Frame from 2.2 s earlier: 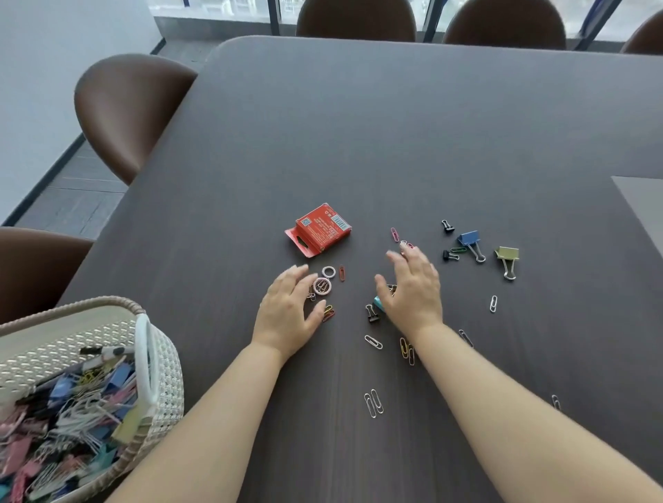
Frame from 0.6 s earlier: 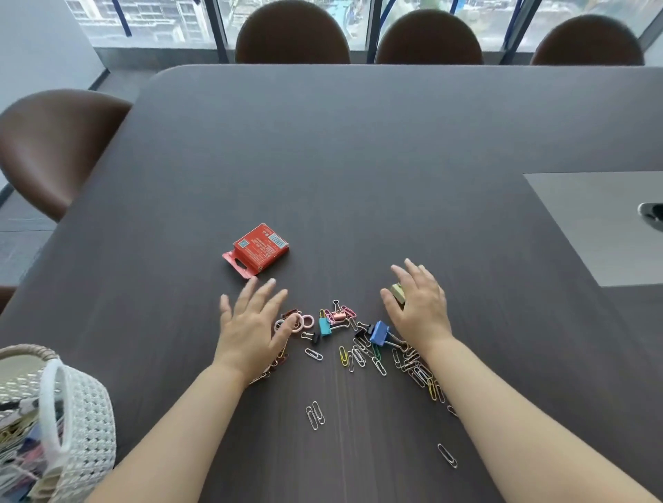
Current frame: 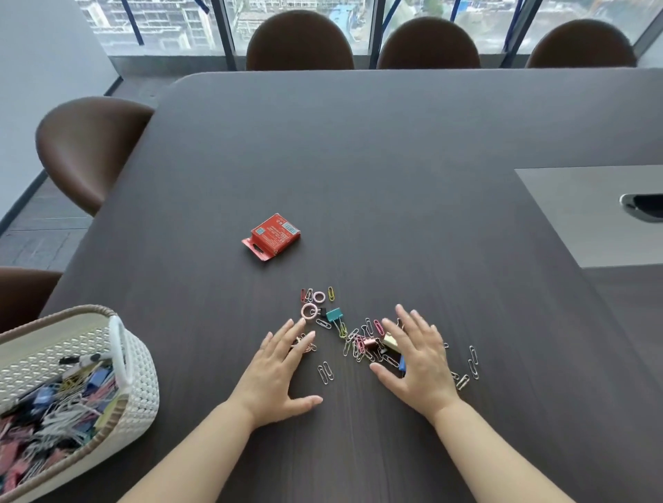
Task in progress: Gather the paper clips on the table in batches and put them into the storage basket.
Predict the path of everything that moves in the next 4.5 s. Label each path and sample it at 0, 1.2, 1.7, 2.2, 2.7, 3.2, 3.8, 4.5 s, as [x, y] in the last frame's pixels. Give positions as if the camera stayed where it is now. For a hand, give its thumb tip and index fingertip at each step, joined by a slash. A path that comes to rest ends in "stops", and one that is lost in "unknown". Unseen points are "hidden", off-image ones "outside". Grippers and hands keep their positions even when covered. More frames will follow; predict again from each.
left hand: [322, 398]/[313, 330] [343, 342]/[320, 347] [311, 363]/[283, 382] outside outside/[14, 386] outside outside outside
right hand: [370, 363]/[382, 318] [370, 348]/[391, 350] [370, 358]/[389, 367] [110, 400]/[164, 385] [8, 410]/[75, 401] outside/[19, 419] outside [23, 427]/[31, 379]

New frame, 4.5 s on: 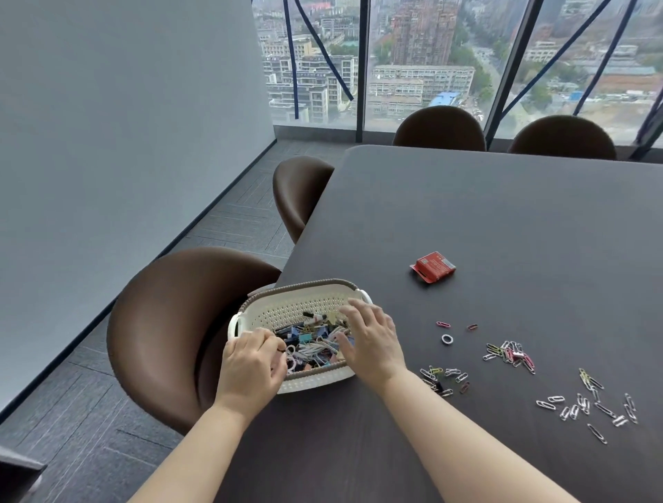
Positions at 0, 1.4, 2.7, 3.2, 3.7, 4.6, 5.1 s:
left hand: [283, 354]/[280, 354] [502, 391]/[492, 353] [480, 366]/[463, 379] [325, 312]/[323, 313] [290, 313]/[284, 326] [435, 379]/[430, 379] [514, 387]/[491, 346]
right hand: [337, 332]/[340, 307] [523, 405]/[532, 366] [527, 367]/[555, 390] [376, 301]/[395, 327] [314, 297]/[328, 312] [504, 390]/[503, 373] [548, 400]/[565, 371]

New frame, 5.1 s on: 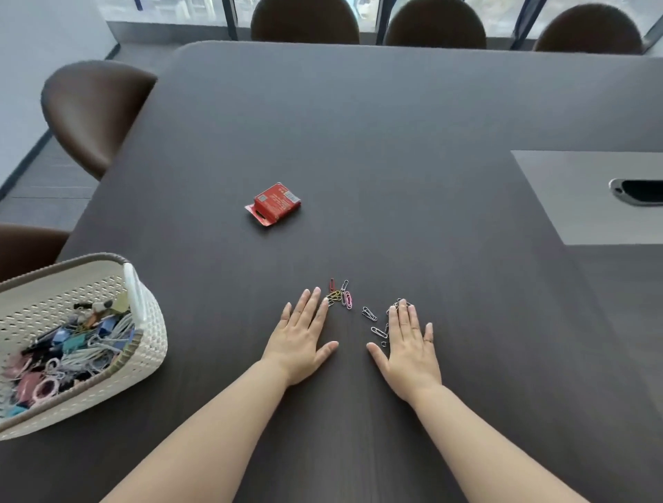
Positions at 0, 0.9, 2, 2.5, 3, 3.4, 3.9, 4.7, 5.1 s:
bunch of assorted paper clips and binder clips: [347, 301] [357, 334] [346, 331] [309, 349] [309, 349] [309, 349] [309, 349] [342, 332] [348, 352]
left hand: [337, 340]/[323, 294] [327, 348]/[303, 314] [335, 322]/[317, 335] [253, 332]/[243, 340] outside outside [189, 388]/[207, 365] [319, 347]/[317, 329] [317, 361]/[320, 350]
right hand: [374, 343]/[399, 303] [379, 360]/[403, 326] [370, 316]/[385, 336] [338, 321]/[353, 348] [25, 300]/[55, 322] [59, 317]/[73, 319] [328, 355]/[331, 321] [362, 317]/[352, 286] [364, 355]/[355, 338]

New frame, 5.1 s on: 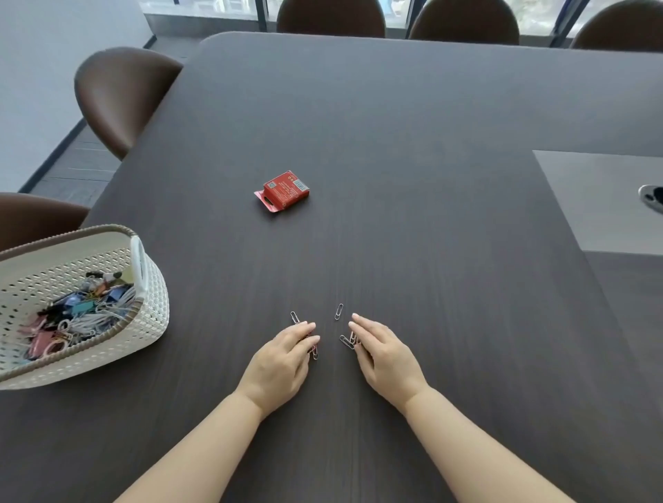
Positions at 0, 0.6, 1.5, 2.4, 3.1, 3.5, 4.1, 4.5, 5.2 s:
yellow paper clip: hidden hidden hidden [300, 340] hidden hidden hidden hidden [282, 363]
silver paper clip: hidden hidden [345, 341] [345, 341] [345, 341] [345, 341] [340, 340] [355, 312] [344, 322]
left hand: [309, 345]/[314, 336] [317, 347]/[310, 337] [305, 369]/[303, 356] [296, 329]/[302, 325] [315, 351]/[316, 336] [307, 339]/[296, 349] [320, 338]/[304, 345] [320, 337]/[314, 338] [277, 333]/[274, 349]
right hand: [357, 345]/[350, 328] [348, 337]/[353, 331] [363, 348]/[371, 348] [374, 337]/[370, 323] [370, 354]/[376, 356] [373, 342]/[372, 345] [342, 334]/[348, 334] [363, 320]/[373, 307] [352, 320]/[356, 323]

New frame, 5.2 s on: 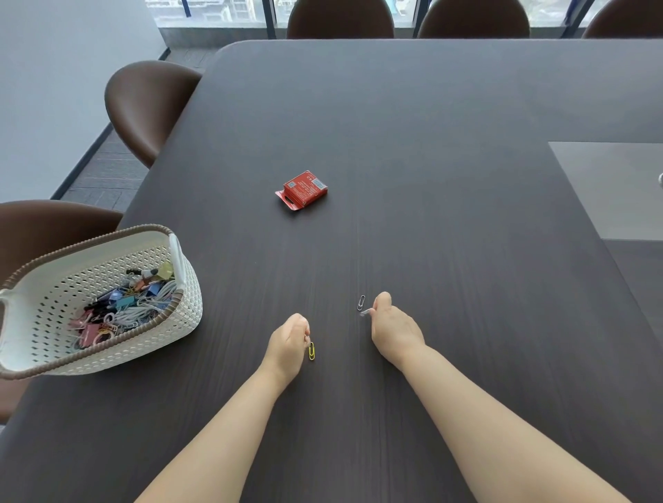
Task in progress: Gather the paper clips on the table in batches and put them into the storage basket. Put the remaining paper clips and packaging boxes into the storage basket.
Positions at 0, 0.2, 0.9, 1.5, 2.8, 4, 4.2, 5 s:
small red packaging box: [302, 191] [302, 191] [302, 191] [302, 191] [304, 191] [92, 306] [88, 327] [88, 327]
yellow paper clip: [311, 351] [311, 351] [312, 355] [290, 312] hidden hidden hidden hidden
silver paper clip: [367, 312] [345, 299] [345, 299] [346, 298] hidden hidden hidden hidden
left hand: [305, 322]/[302, 337] [304, 317]/[295, 346] [308, 344]/[308, 343] [284, 318]/[287, 326] [283, 206]/[288, 198] [60, 296]/[65, 291] [45, 303]/[34, 304] [51, 317]/[66, 302]
right hand: [374, 310]/[379, 313] [378, 303]/[381, 303] [365, 297]/[372, 304] [345, 296]/[355, 298] [351, 245]/[363, 261] [148, 264]/[164, 293] [127, 263]/[138, 292] [117, 280]/[115, 284]

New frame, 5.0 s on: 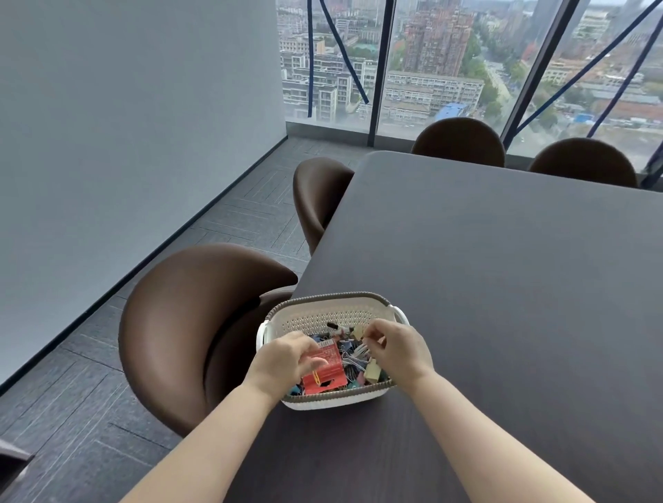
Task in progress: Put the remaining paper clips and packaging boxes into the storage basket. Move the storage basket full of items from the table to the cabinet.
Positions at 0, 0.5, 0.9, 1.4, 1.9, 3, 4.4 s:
white woven plastic basket: [331, 351] [331, 351] [332, 351] [296, 425] outside outside outside
left hand: [330, 356]/[319, 344] [324, 348]/[313, 361] [278, 368]/[263, 323] [217, 492]/[209, 456] outside unknown
right hand: [367, 336]/[364, 339] [372, 346]/[370, 347] [393, 354]/[409, 311] [378, 407]/[375, 391] [93, 464]/[102, 434] outside outside

